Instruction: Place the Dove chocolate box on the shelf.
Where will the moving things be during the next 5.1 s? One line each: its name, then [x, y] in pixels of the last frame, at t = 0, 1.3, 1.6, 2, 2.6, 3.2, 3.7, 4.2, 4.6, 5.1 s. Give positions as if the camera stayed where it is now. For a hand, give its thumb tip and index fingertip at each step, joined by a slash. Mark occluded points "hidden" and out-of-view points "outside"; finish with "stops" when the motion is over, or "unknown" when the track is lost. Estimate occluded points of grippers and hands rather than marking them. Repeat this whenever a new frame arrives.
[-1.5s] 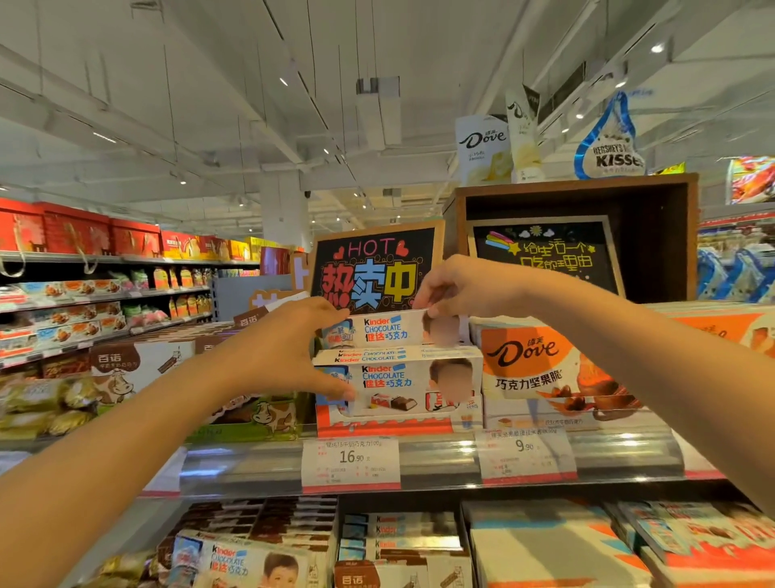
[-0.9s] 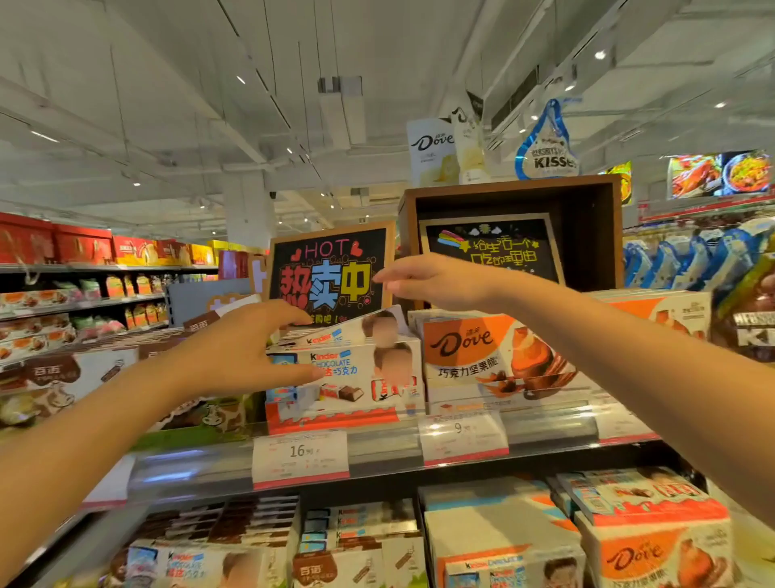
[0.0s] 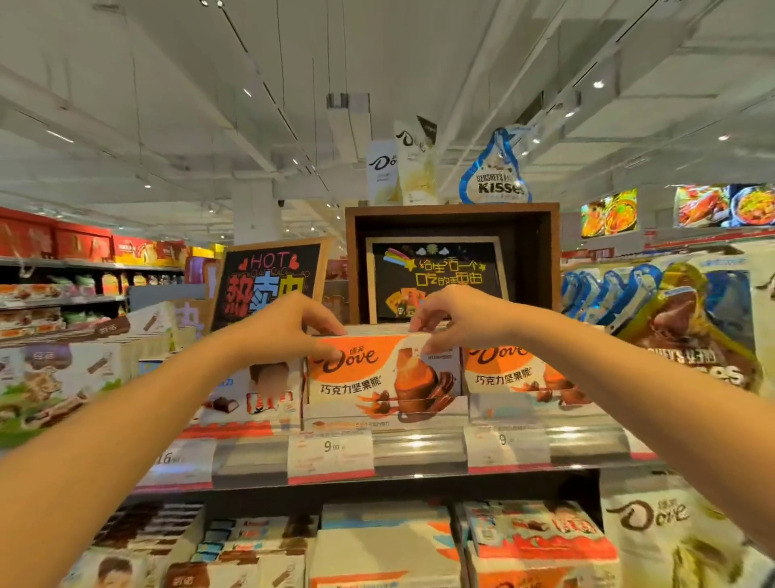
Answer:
orange Dove chocolate box: [384, 378] [422, 313] [375, 338] [379, 363] [386, 365] [387, 378] stops
blue Dove chocolate box: hidden hidden hidden hidden hidden hidden hidden hidden [389, 332] [463, 250]
left hand: [347, 352]/[356, 341] [328, 348]/[346, 330] [317, 327]/[332, 299] [336, 352]/[348, 318] [348, 343]/[353, 324] [339, 353]/[347, 338] [340, 358]/[333, 341] [336, 358]/[327, 346] [339, 358]/[333, 337] [362, 356]/[364, 327]
right hand: [418, 347]/[407, 333] [393, 282]/[384, 274] [344, 312]/[339, 301] [354, 336]/[346, 324] [401, 343]/[393, 323] [391, 334]/[382, 336] [390, 326]/[387, 331] [388, 329]/[380, 334] [389, 306]/[386, 310] [487, 216]/[471, 222]

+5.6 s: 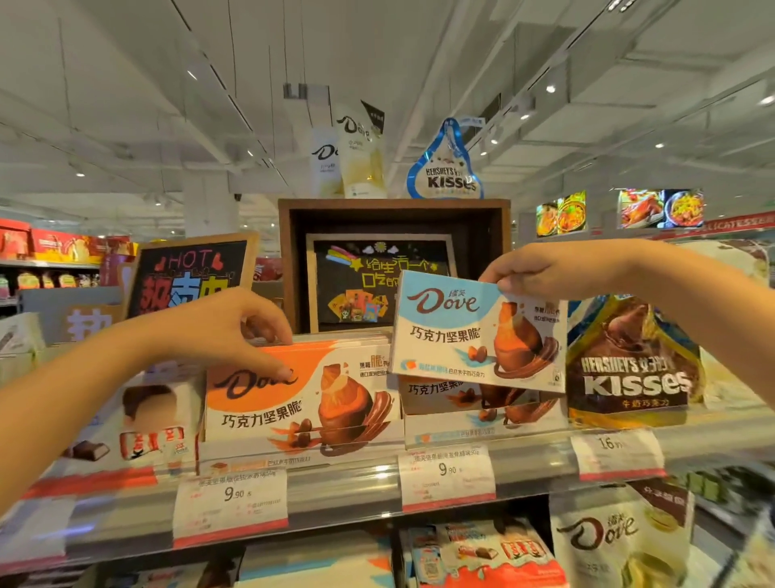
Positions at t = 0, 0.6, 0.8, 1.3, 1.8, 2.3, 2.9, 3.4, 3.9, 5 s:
blue Dove chocolate box: [480, 331] [486, 341] [484, 338] [478, 383] stops
orange Dove chocolate box: [482, 395] [482, 395] [482, 395] [477, 362] [472, 327] [466, 293] [336, 243] [306, 347] hidden hidden
left hand: [292, 376]/[299, 352] [333, 374]/[348, 347] [334, 375]/[350, 346] [324, 374]/[347, 344] [328, 375]/[348, 344] [310, 385]/[323, 347] [260, 421]/[261, 372] [238, 424]/[258, 319] [238, 421]/[257, 361] [277, 392]/[270, 353]
right hand: [493, 286]/[479, 300] [505, 297]/[486, 310] [504, 294]/[485, 306] [482, 338]/[461, 342] [459, 333]/[446, 331] [457, 277]/[452, 273] [338, 219]/[342, 212] [293, 335]/[309, 352] [330, 334]/[322, 335] [370, 228]/[369, 236]

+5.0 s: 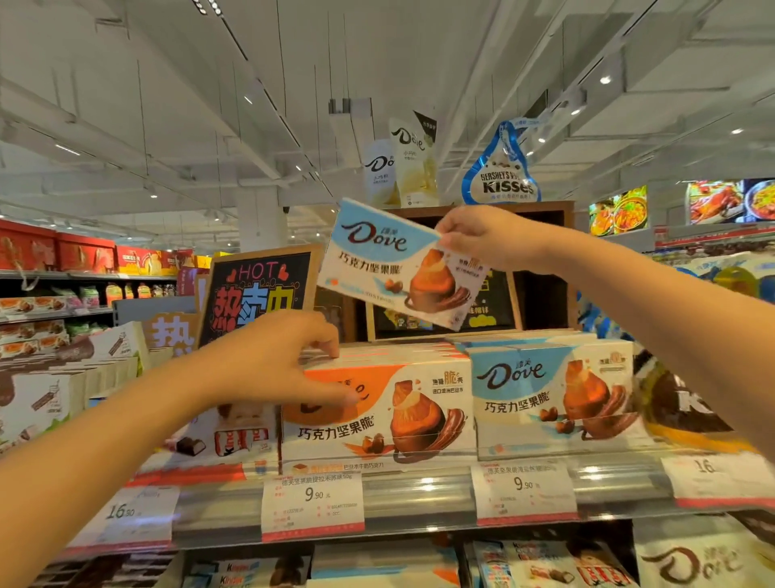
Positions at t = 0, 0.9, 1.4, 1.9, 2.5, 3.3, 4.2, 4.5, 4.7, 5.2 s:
blue Dove chocolate box: [406, 264] [548, 313] [558, 348] [555, 398] stops
orange Dove chocolate box: hidden hidden hidden hidden hidden [514, 277] [447, 336] [405, 363] [376, 364] [380, 409]
left hand: [357, 399]/[343, 361] [481, 361]/[488, 333] [483, 354]/[484, 303] [474, 370]/[492, 348] [476, 368]/[491, 347] [402, 394]/[419, 334] [332, 408]/[364, 363] [305, 384]/[336, 369] [303, 357]/[339, 344] [329, 404]/[343, 359]
right hand: [435, 238]/[434, 245] [587, 281]/[578, 291] [582, 312]/[573, 315] [540, 309]/[530, 318] [517, 330]/[509, 334] [531, 238]/[527, 243] [449, 275]/[444, 284] [401, 309]/[401, 313] [373, 311]/[377, 313] [409, 378]/[393, 348]

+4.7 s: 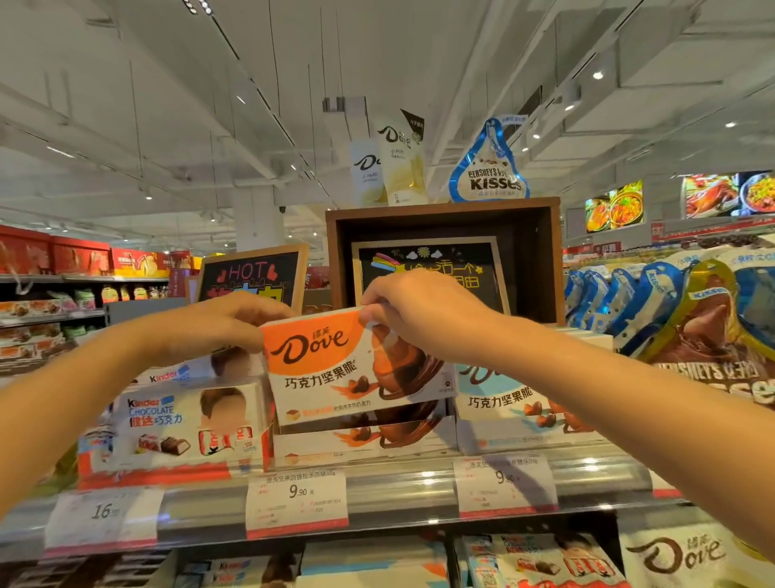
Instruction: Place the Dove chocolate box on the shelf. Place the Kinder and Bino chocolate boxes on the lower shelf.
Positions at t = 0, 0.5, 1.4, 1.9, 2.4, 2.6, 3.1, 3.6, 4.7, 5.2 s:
orange Dove chocolate box: [361, 361] [365, 406] [359, 406] stops
Kinder chocolate box: [545, 563] [545, 563] [545, 563] [545, 563] [545, 563] [545, 563] [545, 563] [536, 551] [503, 542] [472, 533]
left hand: [282, 355]/[321, 342] [312, 401]/[326, 357] [298, 422]/[335, 353] [311, 400]/[328, 350] outside outside outside/[403, 582] outside outside outside
right hand: [354, 309]/[360, 311] [391, 375]/[377, 345] [388, 380]/[385, 339] [366, 376]/[370, 327] [456, 584]/[445, 583] outside outside/[496, 527] outside/[494, 541] [478, 537]/[459, 474] [467, 548]/[453, 503]

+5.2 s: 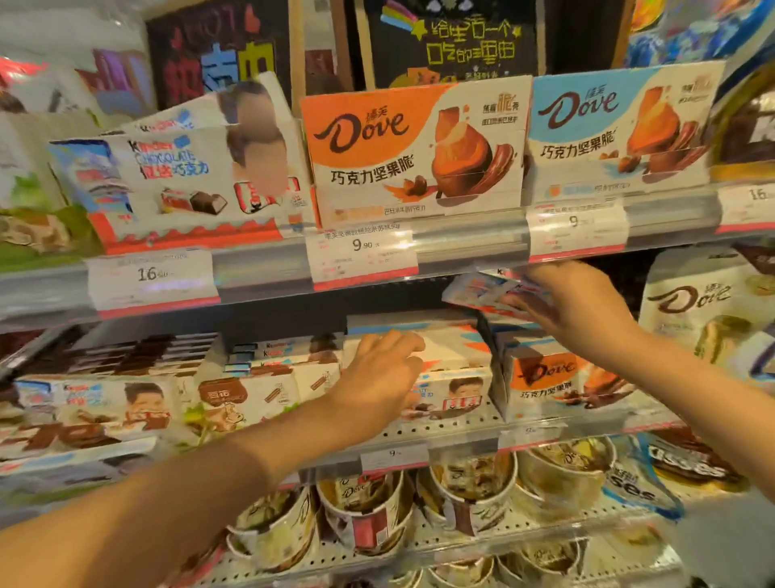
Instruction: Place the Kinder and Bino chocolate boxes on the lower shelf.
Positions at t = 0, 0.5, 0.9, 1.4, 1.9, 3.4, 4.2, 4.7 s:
Kinder chocolate box: [509, 297] [483, 317] [454, 308] [328, 346] [323, 342] [276, 405] hidden hidden
Kinder chocolate box: [424, 394] [425, 368] [364, 371] [185, 458] [226, 460] [98, 586] [155, 497] [240, 388]
Bino cow-print chocolate boxes: [266, 400] [266, 400] [266, 400] [266, 400] [266, 400] [194, 468] [238, 410] [326, 330]
left hand: [425, 381]/[432, 347] [425, 353]/[423, 331] [335, 351]/[344, 334] [209, 414]/[202, 386] [274, 377]/[277, 326] [181, 484]/[165, 461] [227, 404]/[232, 383] [251, 303]/[240, 330]
right hand: [513, 303]/[501, 268] [488, 316]/[488, 294] [468, 310]/[469, 280] [335, 349]/[324, 307] [317, 333]/[319, 290] [250, 390]/[239, 376] [218, 413]/[220, 363] [326, 331]/[348, 291]

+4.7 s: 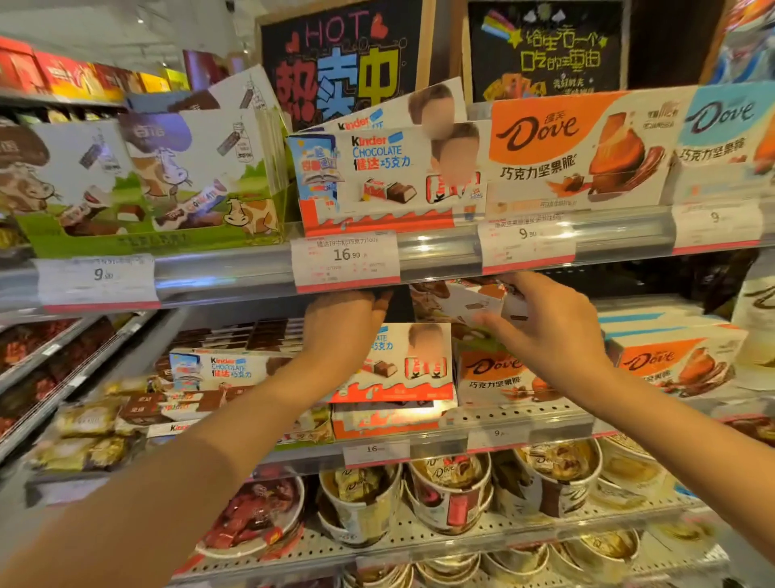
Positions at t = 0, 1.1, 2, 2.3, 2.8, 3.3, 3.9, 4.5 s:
Kinder chocolate box: [385, 364] [396, 388] [387, 399] stops
Bino cow-print chocolate boxes: [466, 313] [473, 312] [455, 334] [388, 361] [285, 396] [143, 429] [80, 505] [82, 490]
Kinder chocolate box: [200, 434] [200, 434] [200, 434] [200, 434] [200, 434] [179, 440] [163, 445] [166, 427]
left hand: [388, 287]/[370, 313] [416, 381]/[394, 353] [395, 360]/[379, 308] [357, 340]/[353, 316] [263, 369]/[247, 358] [103, 421]/[143, 387] [93, 484]/[120, 462] [111, 466]/[118, 453]
right hand: [473, 313]/[489, 277] [474, 306]/[490, 269] [459, 320]/[460, 281] [401, 345]/[399, 319] [333, 381]/[309, 347] [192, 364]/[185, 343] [256, 429]/[253, 395] [265, 404]/[261, 382]

